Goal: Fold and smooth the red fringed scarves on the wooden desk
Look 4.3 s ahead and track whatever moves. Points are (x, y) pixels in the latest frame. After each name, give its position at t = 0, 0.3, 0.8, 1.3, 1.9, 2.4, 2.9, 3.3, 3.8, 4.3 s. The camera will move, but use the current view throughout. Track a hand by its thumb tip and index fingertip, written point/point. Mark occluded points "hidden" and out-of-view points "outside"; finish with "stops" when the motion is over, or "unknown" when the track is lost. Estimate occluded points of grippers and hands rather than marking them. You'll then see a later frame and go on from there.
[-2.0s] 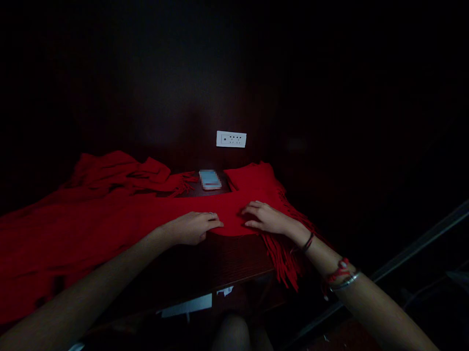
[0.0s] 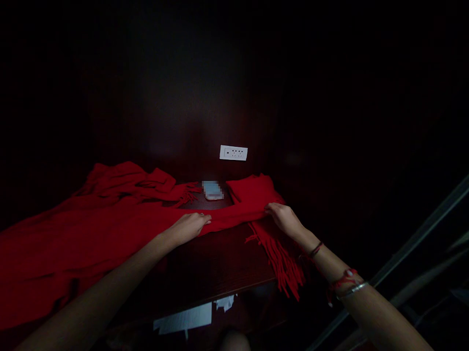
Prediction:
long red fringed scarf: (194, 213) (195, 214) (198, 219) (202, 222) (202, 226) (199, 216) (201, 209) (197, 214) (199, 193) (199, 211)
left hand: (208, 222)/(209, 224) (208, 222)/(208, 224) (213, 213)/(213, 218) (210, 216)/(206, 217) (223, 227)/(225, 211) (203, 201)/(202, 209) (189, 194)/(192, 198) (185, 196)/(179, 202) (187, 176)/(184, 184) (186, 195)/(184, 196)
right hand: (269, 211)/(266, 214) (269, 212)/(269, 214) (288, 188)/(283, 191) (294, 170)/(290, 174) (301, 164)/(297, 167) (294, 174)/(292, 179) (301, 168)/(298, 171) (295, 181)/(292, 184) (299, 176)/(295, 180) (299, 176)/(297, 181)

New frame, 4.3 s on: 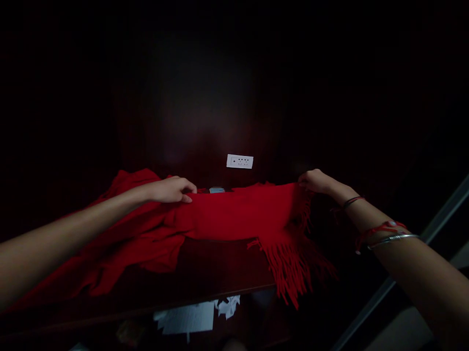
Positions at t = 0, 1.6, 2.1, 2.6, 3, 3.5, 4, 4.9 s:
long red fringed scarf: (204, 214) (199, 226) (198, 228) (195, 227) (193, 227) (193, 226) (194, 229) (198, 220)
left hand: (193, 199)/(190, 200) (169, 237)/(177, 243) (226, 221)/(224, 213) unknown
right hand: (301, 184)/(299, 189) (303, 228)/(297, 229) (252, 213)/(251, 208) unknown

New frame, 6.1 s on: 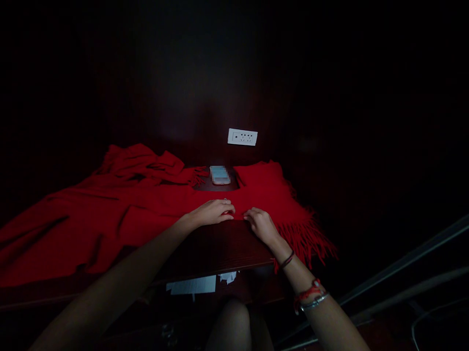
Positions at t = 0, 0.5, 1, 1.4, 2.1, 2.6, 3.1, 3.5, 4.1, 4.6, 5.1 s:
left hand: (233, 217)/(234, 215) (236, 218)/(237, 217) (235, 220)/(235, 219) (236, 216)/(234, 215) (238, 214)/(237, 216) (244, 217)/(242, 212) (258, 211)/(260, 210) (277, 213)/(275, 212) (276, 212)/(272, 213) (278, 214)/(277, 210) (281, 210)/(279, 211)
right hand: (247, 217)/(243, 218) (244, 216)/(241, 217) (244, 217)/(243, 220) (248, 215)/(245, 215) (248, 214)/(245, 214) (265, 213)/(261, 214) (278, 214)/(274, 213) (280, 212)/(276, 214) (282, 212)/(278, 214) (286, 212)/(283, 213) (294, 209)/(290, 205)

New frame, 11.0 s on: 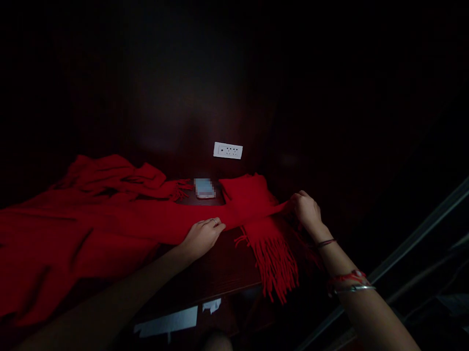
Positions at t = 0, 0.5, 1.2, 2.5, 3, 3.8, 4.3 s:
long red fringed scarf: (180, 220) (175, 219) (174, 217) (177, 218) (169, 217) (167, 214) (161, 214)
left hand: (218, 231)/(222, 232) (212, 236)/(211, 237) (191, 237)/(190, 236) (193, 239)/(190, 237) (192, 237)/(189, 237) (179, 235)/(182, 231) (177, 232)/(176, 231)
right hand: (295, 202)/(290, 203) (300, 230)/(293, 232) (209, 239)/(206, 237) (208, 239)/(205, 241) (196, 237)/(196, 240) (193, 235)/(195, 240) (184, 236)/(185, 236)

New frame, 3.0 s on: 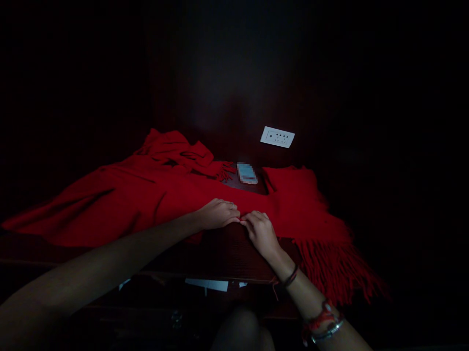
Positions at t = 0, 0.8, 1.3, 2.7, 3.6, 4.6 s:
long red fringed scarf: (220, 195) (219, 192) (214, 191) (226, 202) (233, 208) (236, 206)
left hand: (238, 219)/(234, 218) (228, 213)/(230, 210) (226, 211)/(224, 209) (211, 212)/(208, 215) (251, 195)/(249, 193) (311, 205)/(306, 206)
right hand: (243, 220)/(241, 222) (240, 217)/(240, 222) (232, 216)/(232, 216) (254, 232)/(250, 231) (278, 237)/(274, 235) (349, 230)/(338, 228)

